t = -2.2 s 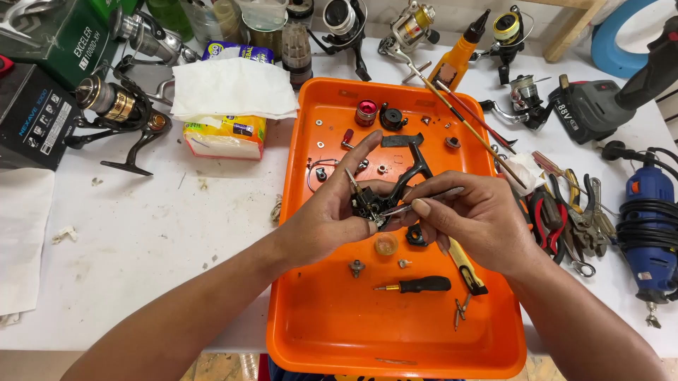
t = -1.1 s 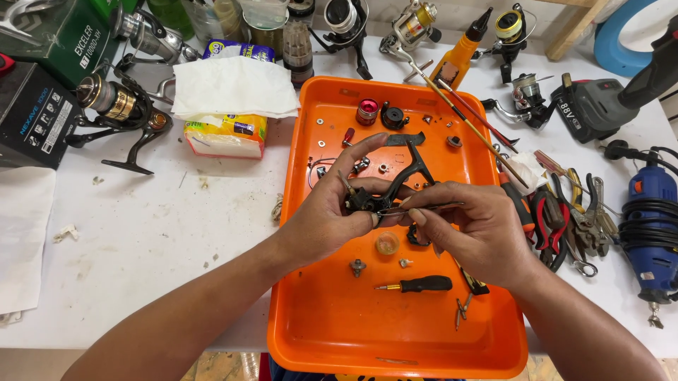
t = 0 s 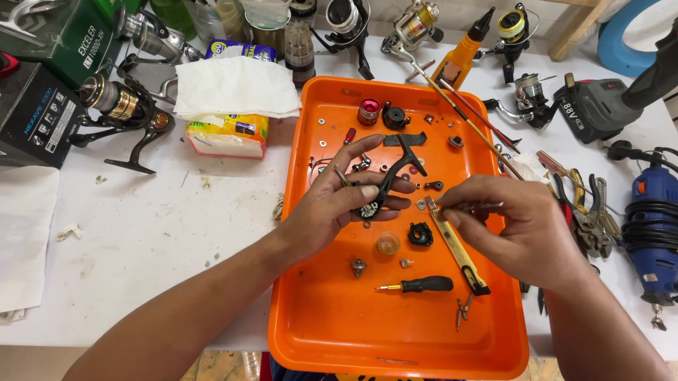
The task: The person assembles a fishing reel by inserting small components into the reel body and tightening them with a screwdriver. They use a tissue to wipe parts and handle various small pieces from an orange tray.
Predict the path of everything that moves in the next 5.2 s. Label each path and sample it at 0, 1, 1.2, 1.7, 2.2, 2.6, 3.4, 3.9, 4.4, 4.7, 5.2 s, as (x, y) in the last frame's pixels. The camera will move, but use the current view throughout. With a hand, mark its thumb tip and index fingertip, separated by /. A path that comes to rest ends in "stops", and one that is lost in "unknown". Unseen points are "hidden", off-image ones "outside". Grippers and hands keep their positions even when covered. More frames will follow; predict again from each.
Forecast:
black fishing reel body: (379, 195) (377, 197) (382, 201) (380, 205) (356, 224) (332, 254) (343, 266) (348, 279) stops
metal tweezers: (469, 206) (383, 319) stops
crumpled white tissue: (529, 167) (529, 167) (529, 167) (529, 167) (529, 167) (529, 167) (529, 167) (528, 172) (545, 167) (533, 156) (534, 144)
left hand: (374, 189)/(383, 143) (369, 175)/(381, 146) (369, 176)/(384, 149) (366, 168)/(384, 147) (268, 102)/(315, 92) (285, 117)/(319, 100) (295, 122)/(307, 108) (303, 123)/(317, 113) (305, 123)/(326, 119) (305, 123)/(328, 120) (324, 129)/(329, 120)
right hand: (448, 215)/(441, 203) (413, 285)/(413, 256) (461, 183)/(461, 177) (399, 163)/(420, 195) (376, 167)/(405, 188) (337, 205)/(354, 207) (339, 218)/(354, 204) (530, 164)/(542, 169) (559, 165)/(565, 169) (531, 157)/(546, 161) (546, 148)/(546, 147)

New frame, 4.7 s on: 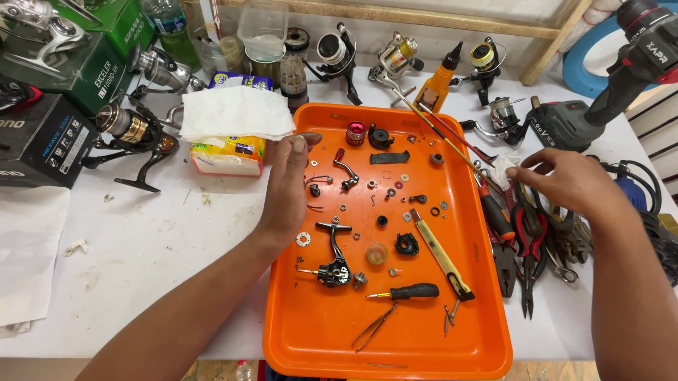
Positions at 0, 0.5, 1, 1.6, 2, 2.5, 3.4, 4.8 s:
crumpled white tissue: (506, 169) (508, 159) (376, 226) (351, 213) (361, 217) (544, 200) (532, 220) (532, 220)
black and gold screwdriver: (405, 291) (405, 291) (405, 291) (405, 291) (405, 291) (405, 291) (405, 291) (453, 214)
left hand: (299, 141)/(320, 140) (316, 147)/(321, 139) (390, 239)/(390, 200) (371, 213)/(374, 230) (380, 222)/(370, 244) (379, 245)/(378, 210) (342, 189)/(334, 198) (349, 207)/(349, 209)
right hand: (506, 170)/(522, 174) (520, 163)/(521, 162) (392, 230)/(385, 227) (369, 242)/(380, 227) (375, 239)/(389, 236) (536, 219)/(548, 222) (409, 235)/(408, 226) (457, 219)/(450, 215)

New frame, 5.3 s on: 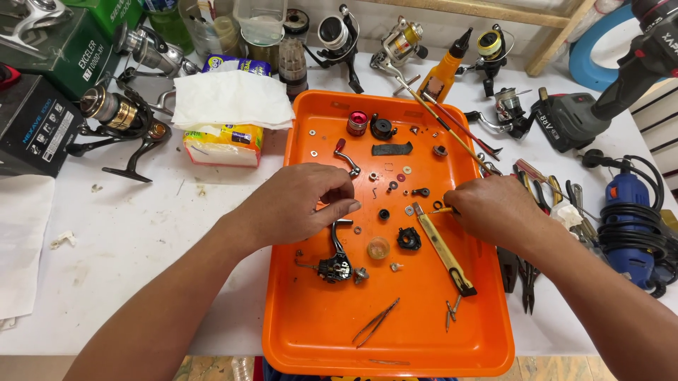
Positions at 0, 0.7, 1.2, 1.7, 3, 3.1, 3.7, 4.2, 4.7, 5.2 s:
black and gold screwdriver: (453, 210) (445, 196) (430, 201) (427, 204) (426, 234) (424, 233) (424, 234) stops
tiny metal screw: hidden (407, 210) (398, 221) stops
left hand: (352, 202)/(353, 203) (386, 215)/(386, 196) (394, 219)/(397, 212) (396, 226)/(399, 215) (391, 217)/(393, 209) (391, 215)/(393, 210) (390, 220)/(394, 214) (389, 219)/(391, 217) (390, 223)/(389, 219) (385, 219)/(392, 216)
right hand: (464, 211)/(458, 211) (414, 213)/(408, 204) (401, 224)/(397, 215) (397, 230)/(396, 220) (421, 242)/(405, 218) (422, 241)/(402, 216) (419, 237)/(398, 219) (420, 234)/(396, 222) (422, 238)/(397, 226) (425, 239)/(396, 225)

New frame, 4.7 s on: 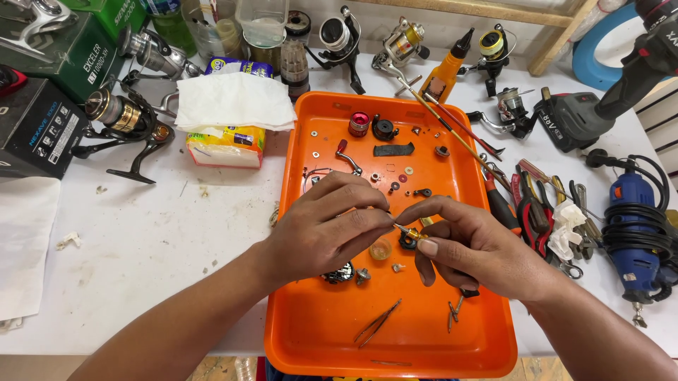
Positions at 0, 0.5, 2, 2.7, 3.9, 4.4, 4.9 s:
black and gold screwdriver: (422, 238) (422, 240) (406, 245) (403, 258) hidden hidden hidden
tiny metal screw: (394, 223) (393, 223) (377, 234) hidden hidden hidden hidden
left hand: (389, 224)/(388, 221) (384, 221)/(391, 218) (327, 235)/(346, 241) (318, 225)/(329, 210) (324, 230)/(324, 218) (328, 223)/(327, 214) (327, 223)/(325, 215)
right hand: (422, 240)/(397, 227) (424, 241)/(396, 226) (403, 245)/(382, 239) (397, 264)/(375, 259) (355, 265)/(354, 265) (355, 265)/(360, 267) (358, 267)/(368, 260)

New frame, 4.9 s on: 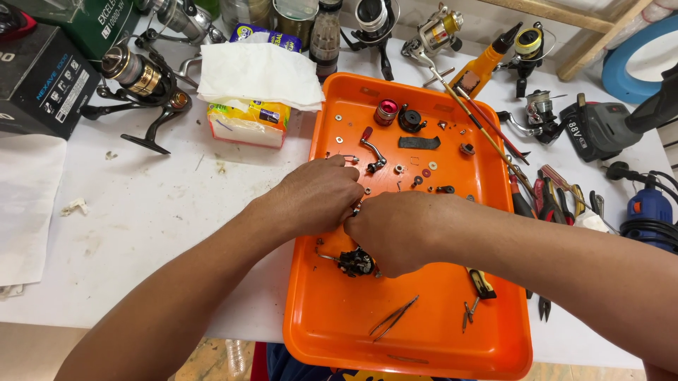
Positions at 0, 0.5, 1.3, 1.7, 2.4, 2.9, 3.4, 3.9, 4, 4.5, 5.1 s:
right hand: (384, 259)/(393, 252) (377, 260)/(382, 242) (379, 249)/(390, 242) (378, 265)/(387, 246) (373, 248)/(387, 238) (374, 246)/(385, 237) (377, 260)/(383, 240) (379, 236)/(383, 233) (378, 238)/(383, 236) (374, 232)/(400, 226) (380, 218)/(382, 209)

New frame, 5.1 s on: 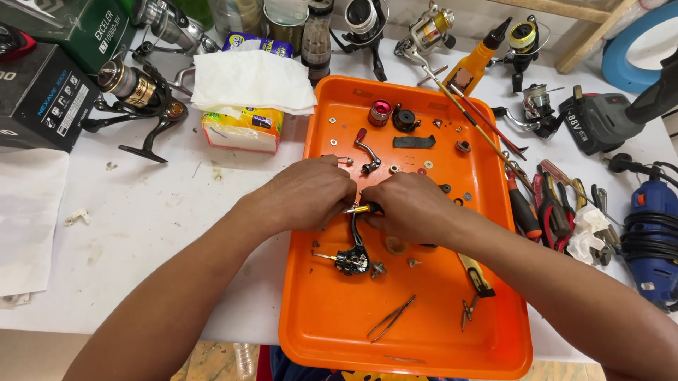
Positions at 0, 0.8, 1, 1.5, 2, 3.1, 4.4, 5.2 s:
black fishing reel body: (355, 255) (431, 208) (442, 197) (427, 197) (423, 198) (408, 180) (404, 180) (399, 178)
black and gold screwdriver: (370, 208) (478, 183) (485, 185) (474, 195) (473, 200) (462, 199) (432, 198) (430, 202)
left hand: (340, 208)/(336, 208) (356, 126)/(383, 145) (401, 173)/(415, 178) (409, 219)/(420, 177) (403, 220)/(419, 181) (393, 199)/(408, 166) (390, 197)/(406, 166) (386, 195)/(400, 171)
right hand: (375, 219)/(377, 210) (460, 191)/(465, 187) (467, 189)/(473, 185) (460, 197)/(464, 191) (455, 200)/(462, 194) (461, 211)/(463, 187) (451, 209)/(431, 202) (427, 218)/(438, 197)

